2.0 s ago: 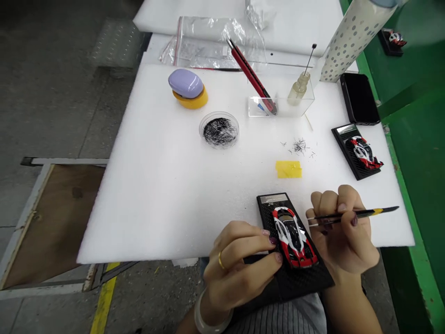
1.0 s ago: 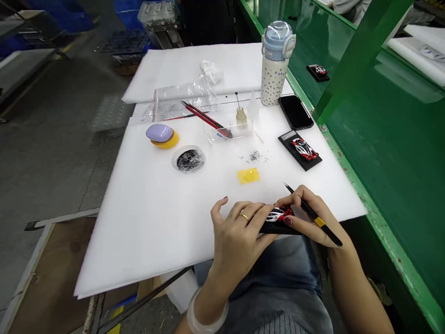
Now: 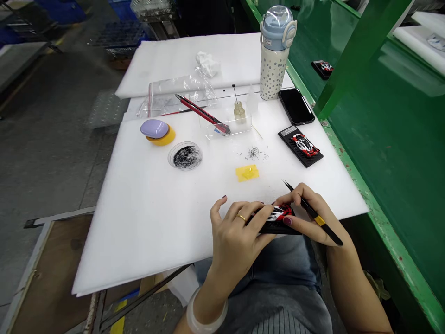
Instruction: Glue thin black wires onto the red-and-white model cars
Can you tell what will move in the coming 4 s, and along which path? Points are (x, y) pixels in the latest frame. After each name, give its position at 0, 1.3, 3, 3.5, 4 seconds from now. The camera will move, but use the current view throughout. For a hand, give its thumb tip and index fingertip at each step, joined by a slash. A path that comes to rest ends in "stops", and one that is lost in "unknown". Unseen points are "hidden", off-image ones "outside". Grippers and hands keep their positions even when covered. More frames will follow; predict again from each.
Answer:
red-and-white model car on black base: (278, 217) (271, 222) (397, 231) stops
red-and-white model car on black base: (323, 69) (323, 69) hidden hidden (294, 217)
black tweezers with yellow band: (315, 215) (310, 218) (386, 114) (378, 154) (356, 269)
left hand: (279, 220)/(271, 209) (276, 229)/(272, 210) unknown
right hand: (284, 218)/(298, 208) (284, 217)/(297, 210) (367, 117)/(374, 115) (340, 94)/(348, 91) (322, 221)/(344, 225)

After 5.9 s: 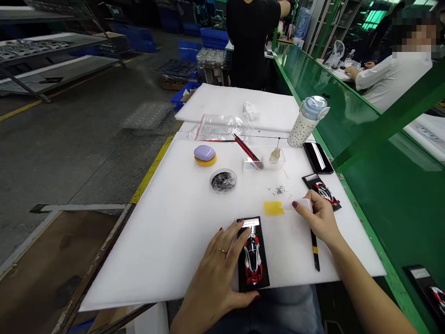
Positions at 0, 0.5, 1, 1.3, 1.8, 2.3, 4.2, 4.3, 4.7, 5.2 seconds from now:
black tweezers with yellow band: (315, 247) (315, 247) (315, 247) (315, 247) (315, 247) (315, 247) (303, 179) (328, 240) (310, 262) (329, 223)
small white glue squeeze bottle: (304, 205) (304, 205) (304, 204) (303, 205) (313, 185) (288, 141) (277, 147) stops
thin needle applicator with black knob: (278, 143) (278, 143) (278, 143) (278, 143) (278, 143) (278, 143) hidden (298, 207) (284, 243) (321, 185)
left hand: (247, 282)/(249, 231) (248, 279)/(249, 231) (245, 279)/(248, 232) (246, 279)/(249, 232) (250, 277)/(256, 234) (255, 274)/(255, 237) (256, 282)/(252, 235) (257, 283)/(252, 235) (257, 278)/(252, 235) (261, 280)/(252, 238)
right hand: (294, 202)/(308, 209) (292, 203)/(307, 210) (293, 202)/(309, 210) (292, 202)/(308, 210) (311, 187)/(313, 185) (283, 142)/(288, 136) (299, 152)/(306, 167) (298, 189)/(310, 206) (286, 227)/(297, 246) (316, 169)/(319, 183)

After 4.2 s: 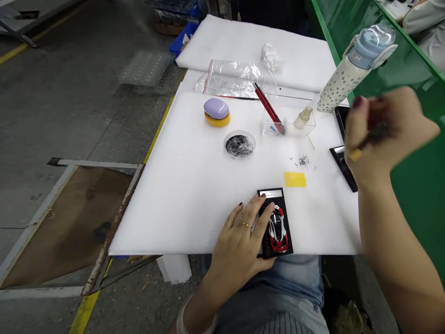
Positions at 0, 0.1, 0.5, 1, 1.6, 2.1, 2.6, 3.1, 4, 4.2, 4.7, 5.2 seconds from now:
red-and-white model car on black base: (277, 225) (277, 225) (275, 225) (277, 226) (276, 226) (277, 224) (287, 225) (299, 227) (297, 231) stops
black tweezers with yellow band: (369, 142) (402, 225) (348, 241) (412, 203) outside (368, 153) (363, 157) (346, 156) (356, 158) (355, 157) (340, 157) (343, 155)
thin needle applicator with black knob: hidden (334, 181) (306, 217) (373, 156) (317, 105) stops
left hand: (272, 247)/(273, 205) (272, 248)/(273, 205) (273, 244)/(273, 205) (279, 247)/(273, 209) (282, 262)/(266, 237) (248, 239)/(270, 241) unknown
right hand: (356, 108)/(359, 131) (344, 159)/(354, 180) (315, 201)/(325, 222) (387, 130)/(379, 153) outside/(434, 79) (335, 153)/(328, 162) (329, 156)/(328, 165) (315, 159)/(317, 166) (327, 161)/(334, 166) (322, 158)/(328, 165) (309, 159)/(315, 167) (312, 156)/(319, 165)

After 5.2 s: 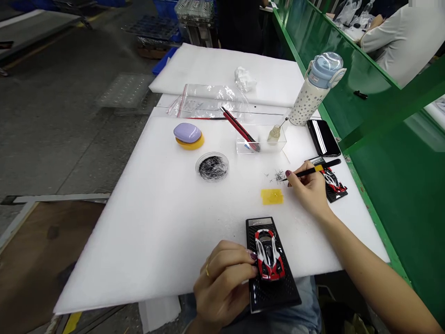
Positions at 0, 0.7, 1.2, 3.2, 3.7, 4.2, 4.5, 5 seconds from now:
red-and-white model car on black base: (270, 258) (270, 259) (270, 260) hidden hidden (274, 263) (290, 258) (302, 249)
black tweezers with yellow band: (311, 170) (321, 196) (315, 198) (314, 246) (314, 247) (316, 243) (367, 265) (355, 269)
right hand: (285, 172)/(293, 180) (289, 190)/(300, 196) (283, 195)/(294, 200) (291, 245)/(300, 252) (291, 245)/(301, 253) (300, 241)/(306, 245) (341, 238)/(327, 244) (316, 258)/(334, 254)

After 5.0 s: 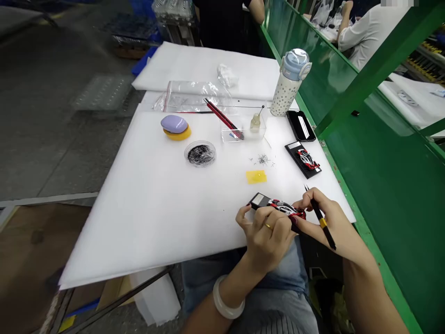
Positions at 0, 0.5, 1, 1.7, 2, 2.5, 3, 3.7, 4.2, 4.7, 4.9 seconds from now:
red-and-white model car on black base: (280, 210) (380, 196) (387, 211) (387, 211) (387, 211) (387, 211) hidden hidden hidden hidden hidden
red-and-white model car on black base: (305, 159) (305, 159) (307, 158) (257, 225) (252, 217) (258, 230) stops
black tweezers with yellow band: (320, 218) (399, 213) (322, 169) (310, 155) (276, 120) (300, 175) (296, 182) (300, 110) (300, 131) (276, 143) (277, 142)
thin needle applicator with black knob: (261, 110) (261, 110) (261, 110) (261, 110) (260, 109) (273, 189) (272, 198) (269, 100) (255, 106) stops
left hand: (290, 217)/(288, 232) (239, 215)/(236, 217) (256, 227)/(260, 234) (231, 227)/(244, 232) (227, 224)/(240, 226) (242, 233)/(247, 235) stops
right hand: (291, 216)/(305, 211) (384, 201)/(405, 211) (313, 162)/(326, 163) (282, 137)/(276, 152) (258, 106)/(262, 115) (277, 157)/(292, 176) (269, 171)/(284, 188) (278, 81)/(284, 101) (278, 113)/(273, 125) (255, 152)/(265, 155) (255, 147)/(267, 153)

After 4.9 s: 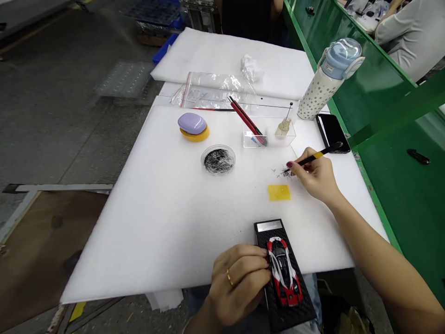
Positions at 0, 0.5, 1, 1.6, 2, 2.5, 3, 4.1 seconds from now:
black tweezers with yellow band: (311, 158) (324, 185) (327, 187) (325, 188) (344, 224) (326, 250) stops
right hand: (284, 161)/(295, 168) (297, 188)/(304, 191) (303, 187)/(307, 191) (298, 188)/(304, 193) (323, 216)/(329, 224) (314, 251)/(318, 258) stops

